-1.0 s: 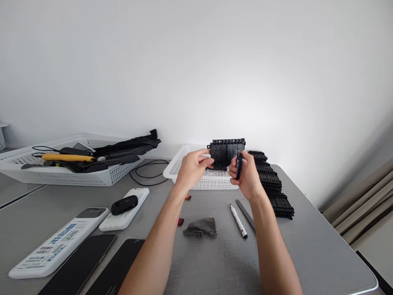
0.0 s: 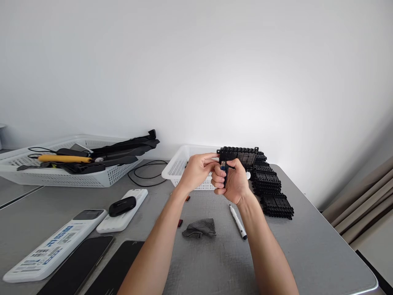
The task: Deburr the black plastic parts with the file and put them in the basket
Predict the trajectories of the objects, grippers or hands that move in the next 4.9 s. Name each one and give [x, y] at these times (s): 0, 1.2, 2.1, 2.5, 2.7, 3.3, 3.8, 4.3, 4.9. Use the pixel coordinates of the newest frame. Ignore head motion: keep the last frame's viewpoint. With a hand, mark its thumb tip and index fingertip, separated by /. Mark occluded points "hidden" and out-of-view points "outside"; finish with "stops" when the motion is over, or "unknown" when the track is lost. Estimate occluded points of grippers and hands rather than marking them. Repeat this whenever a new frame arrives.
black ribbed plastic tray part: [238, 157] [231, 155] [231, 155] [236, 157] [236, 156] [227, 147] [229, 159] [224, 158] [230, 157]
blue lighter: [224, 175] [236, 169] [235, 169] [226, 172] [226, 172] [248, 162] [255, 160] [250, 157] [230, 173]
left hand: [217, 163]/[224, 157] [217, 161]/[216, 154] [217, 161]/[217, 154] [216, 163]/[225, 158] [217, 163]/[224, 158] [216, 158]/[213, 152] [220, 159]/[220, 153] [219, 158]/[216, 154] [221, 163]/[224, 158]
right hand: [226, 163]/[227, 174] [239, 160]/[240, 169] [238, 160]/[238, 169] [228, 163]/[228, 173] [230, 157]/[227, 171] [237, 153]/[245, 161] [240, 156]/[251, 161] [241, 155]/[243, 160] [229, 163]/[228, 171]

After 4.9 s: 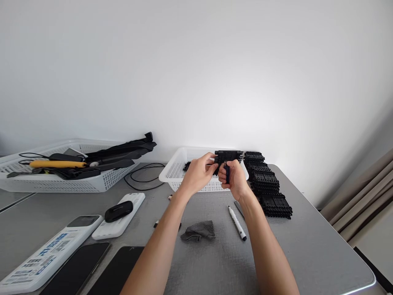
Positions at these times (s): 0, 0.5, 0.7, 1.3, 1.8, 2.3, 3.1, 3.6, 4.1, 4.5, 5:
black ribbed plastic tray part: [227, 157] [230, 158] [228, 159] [230, 158] [217, 154] [221, 157] [221, 155] [230, 157] [232, 159] [226, 157] [222, 157]
blue lighter: [228, 174] [229, 174] [231, 172] [228, 173] [239, 167] [248, 162] [233, 170] [220, 177] [222, 174] [228, 170] [240, 166]
left hand: [219, 164]/[221, 159] [219, 166]/[223, 160] [218, 165]/[220, 160] [218, 167]/[223, 161] [211, 158]/[210, 156] [212, 156]/[213, 154] [212, 158]/[210, 156] [218, 160]/[216, 161] [218, 163]/[220, 162] [216, 160]/[215, 160] [210, 159]/[209, 159]

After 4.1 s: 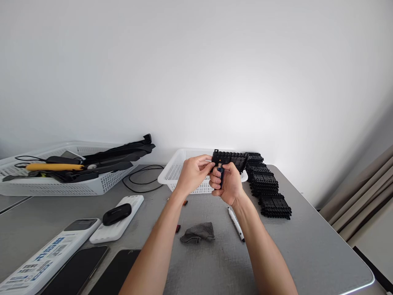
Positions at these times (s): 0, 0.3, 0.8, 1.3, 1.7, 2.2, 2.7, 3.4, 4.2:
black ribbed plastic tray part: [230, 160] [225, 158] [220, 158] [228, 158] [225, 158] [219, 154] [221, 162] [221, 158] [226, 158]
blue lighter: [221, 175] [227, 171] [238, 167] [223, 174] [223, 176] [234, 168] [243, 162] [227, 173] [229, 173]
left hand: [217, 164]/[218, 163] [214, 162]/[214, 161] [208, 160]/[207, 160] [215, 162]/[215, 162] [213, 161]/[212, 161] [215, 163]/[207, 154] [213, 158]/[214, 156] [211, 162]/[213, 156] [214, 163]/[219, 157]
right hand: [221, 166]/[221, 175] [228, 163]/[228, 171] [240, 160]/[240, 168] [223, 164]/[223, 173] [218, 161]/[219, 172] unknown

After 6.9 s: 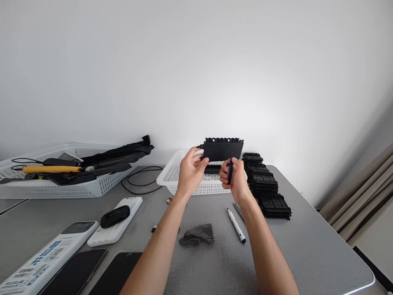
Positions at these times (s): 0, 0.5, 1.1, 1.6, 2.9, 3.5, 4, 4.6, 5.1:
black ribbed plastic tray part: [222, 149] [230, 153] [224, 150] [223, 149] [210, 181] [215, 203] [213, 205] stops
blue lighter: [230, 171] [219, 177] [225, 173] [233, 171] [214, 219] [226, 228] stops
metal file with yellow and black handle: [238, 211] [238, 211] [238, 211] [238, 211] [238, 211] [238, 211] [238, 211] [259, 244] [230, 213]
left hand: [212, 157]/[207, 149] [215, 161]/[213, 149] [212, 158]/[208, 148] [210, 157]/[206, 148] [201, 191]/[196, 191] [198, 205]/[202, 208] [209, 203]/[206, 197] [210, 204]/[204, 200] [209, 205]/[203, 203]
right hand: [230, 159]/[227, 171] [219, 167]/[219, 176] [227, 161]/[225, 172] [233, 162]/[234, 170] [212, 218]/[215, 215] [230, 200]/[231, 202] [228, 201]/[227, 201] [260, 232]/[262, 238] [239, 192]/[242, 199]

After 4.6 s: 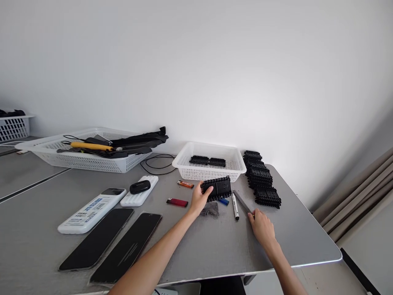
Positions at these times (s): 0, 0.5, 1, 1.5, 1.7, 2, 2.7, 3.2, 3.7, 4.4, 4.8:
metal file with yellow and black handle: [249, 211] [229, 174] [222, 186] [224, 187] [230, 183] [227, 186] [238, 184] [238, 185] [236, 186] [235, 185] [233, 187]
right hand: [251, 214]/[253, 220] [237, 177]/[239, 184] [223, 192]/[232, 198] [224, 191]/[233, 198] [230, 188]/[239, 197] [226, 190]/[235, 197] [236, 186]/[243, 196] [237, 185]/[244, 195] [234, 186]/[243, 196] [232, 187]/[241, 197] [229, 189]/[238, 198]

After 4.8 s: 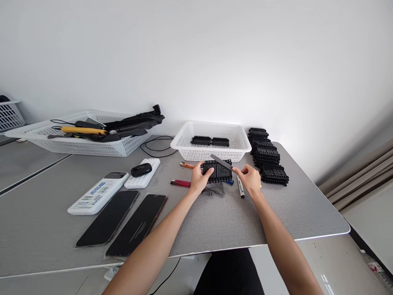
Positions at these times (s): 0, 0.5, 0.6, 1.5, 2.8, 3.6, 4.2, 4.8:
metal file with yellow and black handle: [233, 170] [241, 164] [241, 162] [240, 165] [244, 165] [225, 175] [226, 172] [228, 170]
left hand: [214, 169]/[209, 165] [214, 168]/[208, 165] [215, 168]/[208, 165] [219, 168]/[215, 165] [223, 172]/[221, 165] [214, 167]/[208, 165] stops
right hand: [232, 168]/[242, 177] [242, 163]/[246, 171] [237, 164]/[242, 168] [231, 170]/[236, 173] [234, 165]/[236, 167] [225, 172]/[224, 187] [226, 170]/[229, 186] [228, 169]/[229, 186]

